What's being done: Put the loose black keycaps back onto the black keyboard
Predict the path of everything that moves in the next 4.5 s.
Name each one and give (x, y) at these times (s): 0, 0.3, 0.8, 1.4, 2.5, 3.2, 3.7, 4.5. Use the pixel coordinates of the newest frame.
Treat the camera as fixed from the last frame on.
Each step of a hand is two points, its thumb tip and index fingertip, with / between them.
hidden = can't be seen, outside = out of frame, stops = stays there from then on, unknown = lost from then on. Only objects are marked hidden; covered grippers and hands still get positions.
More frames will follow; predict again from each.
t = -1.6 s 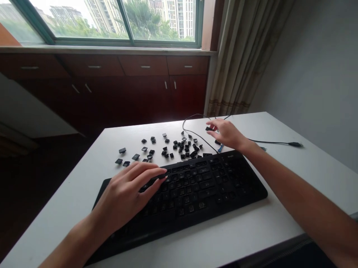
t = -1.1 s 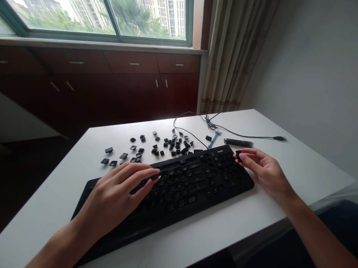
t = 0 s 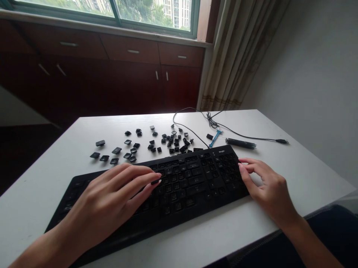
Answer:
black keycap: (156, 182) (155, 180) (155, 180) (153, 178) (153, 175) (115, 151) (109, 145) (127, 152)
black keycap: (210, 136) (210, 136) (210, 136) (208, 137) (211, 136) (182, 177) (179, 175) (189, 205)
left hand: (150, 186)/(159, 179) (149, 187)/(159, 178) (149, 184)/(157, 178) (149, 182)/(157, 174) (152, 181)/(156, 172) (123, 158)/(121, 147) (117, 149)/(115, 139) (134, 158)/(131, 149)
right hand: (244, 171)/(242, 172) (243, 135)/(235, 140) (224, 140)/(223, 141) (209, 136)/(212, 137) (211, 140)/(209, 131) (192, 182)/(181, 173) (191, 178)/(180, 170) (203, 210)/(187, 211)

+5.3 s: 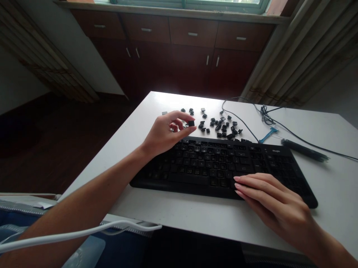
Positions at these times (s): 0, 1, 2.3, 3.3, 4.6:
black keycap: (237, 185) (210, 151) hidden hidden hidden
left hand: (197, 129)/(194, 122) (194, 130)/(192, 122) (195, 135)/(196, 129) (192, 129)/(192, 125) (195, 135)/(195, 129)
right hand: (249, 197)/(236, 190) (212, 156)/(209, 150) (226, 120)/(220, 117) (232, 114)/(230, 115) (238, 137)/(242, 132)

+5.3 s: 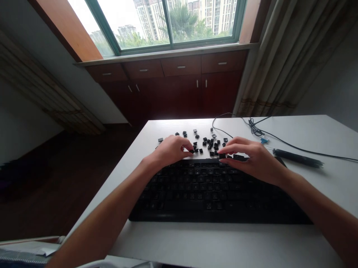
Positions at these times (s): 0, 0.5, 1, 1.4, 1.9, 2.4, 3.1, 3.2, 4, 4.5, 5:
black keycap: (222, 156) (221, 157) (212, 180) (200, 201) (188, 236) (186, 230) stops
left hand: (193, 154)/(193, 151) (178, 165)/(180, 159) (165, 203)/(166, 187) (172, 204)/(171, 186) (165, 205)/(160, 186) (168, 209)/(165, 190) (168, 208)/(163, 187) (168, 209)/(164, 187) stops
right hand: (225, 161)/(219, 155) (222, 164)/(223, 155) (214, 190)/(209, 178) (208, 214)/(194, 199) (194, 237)/(183, 230) (191, 241)/(186, 229) (190, 216)/(187, 194) (192, 217)/(187, 199) (189, 213)/(188, 190) (201, 224)/(197, 209) (192, 244)/(186, 228)

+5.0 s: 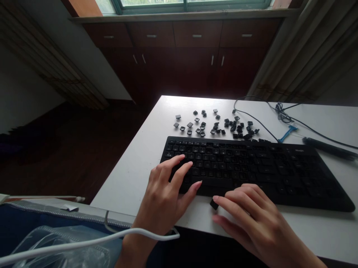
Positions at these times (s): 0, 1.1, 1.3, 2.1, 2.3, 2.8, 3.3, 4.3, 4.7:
black keycap: (214, 204) (225, 158) (219, 157) (221, 160) hidden hidden hidden hidden hidden
left hand: (193, 183)/(192, 164) (193, 183)/(192, 165) (192, 182)/(191, 165) (192, 182)/(192, 166) (193, 182)/(192, 164) (193, 182)/(190, 160) (192, 182)/(178, 153) (191, 180)/(190, 162) (190, 182)/(191, 164)
right hand: (222, 216)/(217, 201) (232, 164)/(224, 150) (227, 162)/(219, 156) (229, 166)/(220, 163) (225, 134)/(221, 134) (205, 130)/(206, 129) (215, 135)/(215, 136) (218, 185)/(215, 166) (217, 188)/(210, 176)

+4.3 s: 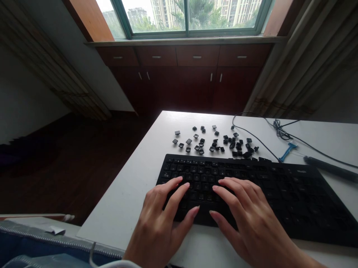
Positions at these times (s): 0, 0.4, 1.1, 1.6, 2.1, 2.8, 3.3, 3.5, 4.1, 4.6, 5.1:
black keycap: (249, 141) (249, 141) (249, 141) (249, 141) (249, 141) (249, 141) (249, 141) (249, 138) (251, 136) (216, 195) (210, 197)
left hand: (189, 206)/(189, 185) (189, 207)/(190, 188) (187, 204)/(186, 182) (200, 221)/(209, 201) (210, 223)/(215, 198) (210, 222)/(214, 199) (209, 221)/(213, 201) (209, 221)/(214, 201) (210, 225)/(213, 201) (192, 211)/(195, 193) (181, 205)/(183, 190)
right hand: (219, 212)/(215, 190) (217, 215)/(209, 202) (218, 216)/(212, 200) (219, 215)/(212, 200) (218, 215)/(214, 198) (218, 215)/(213, 200) (256, 143)/(252, 139) (249, 137)/(251, 139) (248, 138)/(249, 136) (219, 205)/(214, 195) (218, 209)/(208, 192)

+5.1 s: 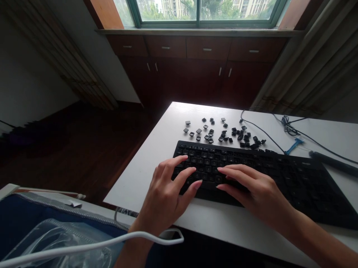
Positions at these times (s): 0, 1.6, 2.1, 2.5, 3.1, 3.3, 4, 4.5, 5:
black keycap: (186, 131) (186, 131) (186, 131) (185, 129) (186, 131) (186, 131) (191, 129) (211, 139) (233, 165)
left hand: (193, 183)/(196, 169) (188, 171)/(190, 155) (183, 122)/(188, 120) (183, 130)/(190, 128) (187, 134)/(191, 132) (187, 134)/(191, 132) (191, 133)/(195, 127) (208, 145)/(216, 138) (230, 171)/(230, 165)
right hand: (226, 187)/(219, 172) (218, 152)/(218, 153) (267, 155)/(263, 162) (263, 158)/(268, 171) (270, 148)/(278, 134) (272, 147)/(279, 134) (274, 145)/(281, 132) (274, 143)/(276, 134) (245, 177)/(238, 163)

